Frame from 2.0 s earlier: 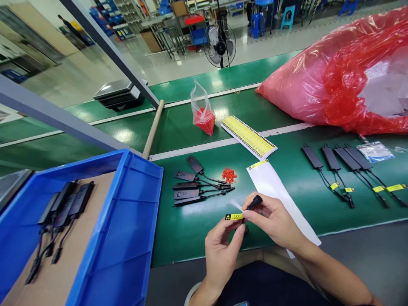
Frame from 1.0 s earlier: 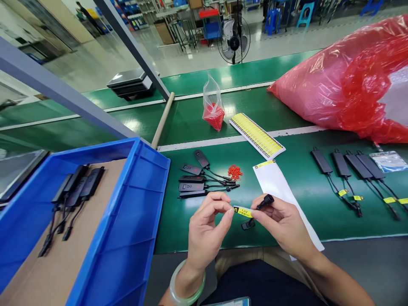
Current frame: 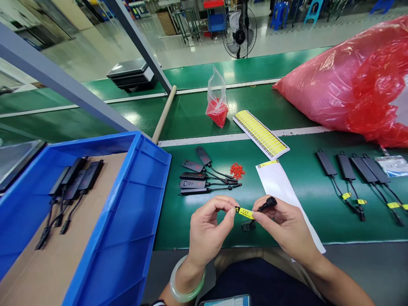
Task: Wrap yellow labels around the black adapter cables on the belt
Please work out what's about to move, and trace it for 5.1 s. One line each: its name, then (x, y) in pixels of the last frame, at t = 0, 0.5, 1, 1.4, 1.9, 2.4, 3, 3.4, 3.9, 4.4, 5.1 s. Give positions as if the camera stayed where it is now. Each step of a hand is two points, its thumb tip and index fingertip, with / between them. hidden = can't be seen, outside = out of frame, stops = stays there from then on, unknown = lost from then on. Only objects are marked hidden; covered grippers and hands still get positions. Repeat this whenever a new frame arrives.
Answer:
black adapter with cable: (251, 222) (251, 222) (259, 218) (301, 198) (320, 165) stops
yellow label: (245, 212) (246, 212) (243, 214) (303, 170) (322, 186) (335, 196) stops
black adapter with cable: (197, 192) (197, 192) (197, 192) (197, 192) (197, 192) (197, 192) (199, 191) (222, 209) (250, 239) (254, 246) (256, 240)
yellow label: (268, 163) (268, 163) (268, 163) (268, 163) (268, 163) (272, 168) (309, 177) (272, 171) (258, 178) (270, 174) (275, 170)
left hand: (234, 209)/(234, 214) (235, 207)/(236, 213) (250, 212)/(249, 214) (239, 193)/(240, 205) (278, 202)/(272, 180) (281, 207)/(273, 182) (221, 190)/(224, 184) (226, 206)/(226, 205) (250, 228)/(253, 231) (256, 228)/(259, 230) (255, 228)/(256, 228)
right hand: (252, 212)/(254, 216) (253, 211)/(255, 213) (257, 217)/(261, 211) (319, 172)/(317, 170) (305, 181)/(300, 183) (281, 168)/(278, 165) (320, 183)/(317, 184) (267, 193)/(269, 176) (250, 209)/(256, 186) (264, 204)/(266, 182) (267, 195)/(268, 174)

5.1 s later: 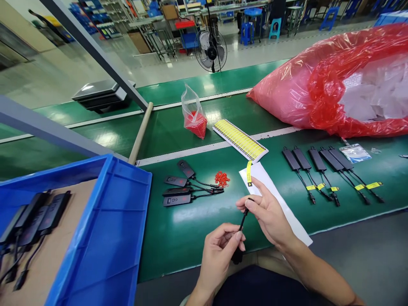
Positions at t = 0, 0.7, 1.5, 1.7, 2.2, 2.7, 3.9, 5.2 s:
black adapter with cable: (238, 244) (234, 239) (234, 232) (235, 229) (234, 231) (232, 233) (229, 232) (282, 165)
yellow label: (249, 173) (228, 218) (226, 231) (229, 229) (229, 227) (226, 226) (226, 226) (285, 193)
white backing sheet: (277, 202) (277, 202) (277, 202) (277, 202) (277, 202) (277, 202) (277, 202) (277, 222)
left hand: (240, 232)/(242, 232) (234, 226)/(233, 220) (236, 232)/(239, 226) (229, 232)/(230, 227) (217, 227)/(219, 231) (214, 224)/(216, 229) (213, 222)/(213, 228) (261, 235)/(269, 219)
right hand: (244, 198)/(247, 177) (231, 219)/(240, 218) (235, 221)/(238, 222) (237, 221)/(239, 223) (236, 224)/(239, 224) (234, 225)/(237, 228) (235, 226)/(235, 224) (279, 176)/(274, 170)

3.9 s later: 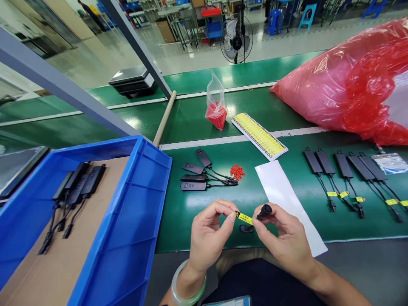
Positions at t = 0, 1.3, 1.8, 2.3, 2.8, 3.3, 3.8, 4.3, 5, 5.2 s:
black adapter with cable: (249, 224) (301, 167) (302, 168) (304, 169) stops
yellow label: (245, 218) (301, 196) hidden hidden hidden hidden hidden (315, 201) stops
white backing sheet: (289, 202) (292, 223) (212, 121) (206, 134) stops
sheet of yellow labels: (259, 136) (259, 136) (259, 136) (259, 136) (260, 134) (260, 134) (265, 139) (246, 135) (255, 220) (252, 221)
left hand: (233, 212)/(232, 218) (275, 234)/(286, 220) (207, 135)/(211, 124) (213, 141)/(212, 135) (212, 167)/(215, 162) (210, 179)/(215, 172) (205, 186)/(209, 178) (206, 193)/(201, 176) (228, 246)/(233, 246) (229, 241)/(231, 247)
right hand: (254, 220)/(255, 218) (298, 178)/(293, 172) unknown

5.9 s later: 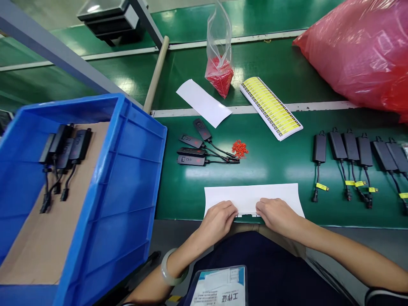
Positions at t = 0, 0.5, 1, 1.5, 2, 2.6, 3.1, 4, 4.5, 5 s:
sheet of yellow labels: (252, 201) (252, 201) (251, 200) (252, 199) (251, 195) (252, 196) (255, 196) (257, 196) (255, 190) (249, 203)
left hand: (236, 213)/(236, 219) (245, 215)/(245, 220) (244, 212)/(245, 218) (256, 210)/(255, 216) (269, 208)/(268, 215) (263, 209)/(262, 215) (220, 204)/(220, 211) (211, 199)/(211, 207) (197, 187)/(198, 184) (250, 213)/(251, 202)
right hand: (260, 210)/(262, 215) (261, 213)/(263, 219) (277, 213)/(276, 218) (293, 215)/(286, 219) (299, 215)/(296, 222) (303, 211)/(297, 215) (301, 210)/(296, 215) (299, 209)/(296, 214) (294, 214)/(297, 220) (310, 236)/(302, 233)

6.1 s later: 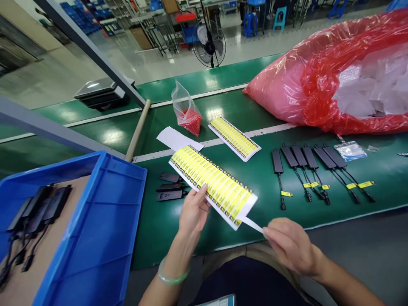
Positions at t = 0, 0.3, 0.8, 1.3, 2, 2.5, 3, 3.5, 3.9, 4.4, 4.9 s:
sheet of yellow labels: (212, 184) (213, 148) (224, 149) stops
yellow label: (252, 224) (274, 216) (258, 196) (251, 188) (247, 177) (221, 167) (210, 162) (209, 163) (221, 163) (227, 167) (252, 164)
black adapter with cable: (172, 196) (172, 196) (174, 193) (174, 196) (193, 212) (179, 216) (169, 230) (169, 230) (167, 231) (168, 236) (183, 230)
left hand: (208, 184)/(208, 180) (213, 151)/(213, 153) (183, 196)/(185, 192) (187, 196)/(191, 195) (198, 215)/(203, 215) (188, 214)/(187, 213) (213, 203)/(216, 203) (213, 203)/(215, 200) (215, 200)/(219, 191) (212, 197)/(215, 197) (203, 221)/(200, 209)
right hand: (272, 236)/(260, 232) (288, 217)/(283, 217) (261, 206)/(261, 207) (250, 200)/(250, 199) (238, 202)/(244, 186) (224, 180)/(219, 165) (222, 181)/(215, 166) (222, 183)/(213, 165) (217, 193)/(215, 170) (217, 196)/(218, 172) (233, 192)/(244, 169)

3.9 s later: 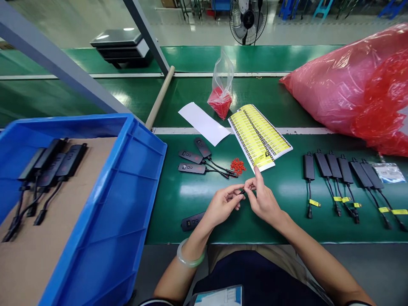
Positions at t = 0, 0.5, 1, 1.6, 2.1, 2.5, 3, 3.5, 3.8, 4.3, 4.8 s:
yellow label: (260, 158) (267, 165) (293, 167) (266, 165) (269, 170) (295, 168) (275, 177) (312, 166) (284, 193) (256, 206) (249, 214)
black adapter with cable: (198, 220) (200, 226) (206, 220) (207, 227) (214, 227) (227, 216) (252, 232) (265, 236) (260, 242) (267, 247) (263, 234)
left hand: (247, 197)/(248, 187) (244, 193)/(244, 193) (225, 213)/(224, 200) (244, 201)/(247, 200) (250, 200)/(252, 202) (225, 221)/(224, 212) (247, 234)/(256, 230) (261, 219)/(261, 217) (254, 209)/(249, 210) (258, 213)/(255, 212) (258, 219)/(258, 215)
right hand: (248, 189)/(253, 165) (248, 192)/(256, 168) (265, 191)/(281, 170) (250, 193)/(258, 171) (257, 194)/(262, 175) (265, 190)/(282, 171) (255, 216)/(262, 184) (281, 199)/(295, 169) (293, 208)/(288, 207) (258, 209)/(267, 216) (260, 211)/(263, 190)

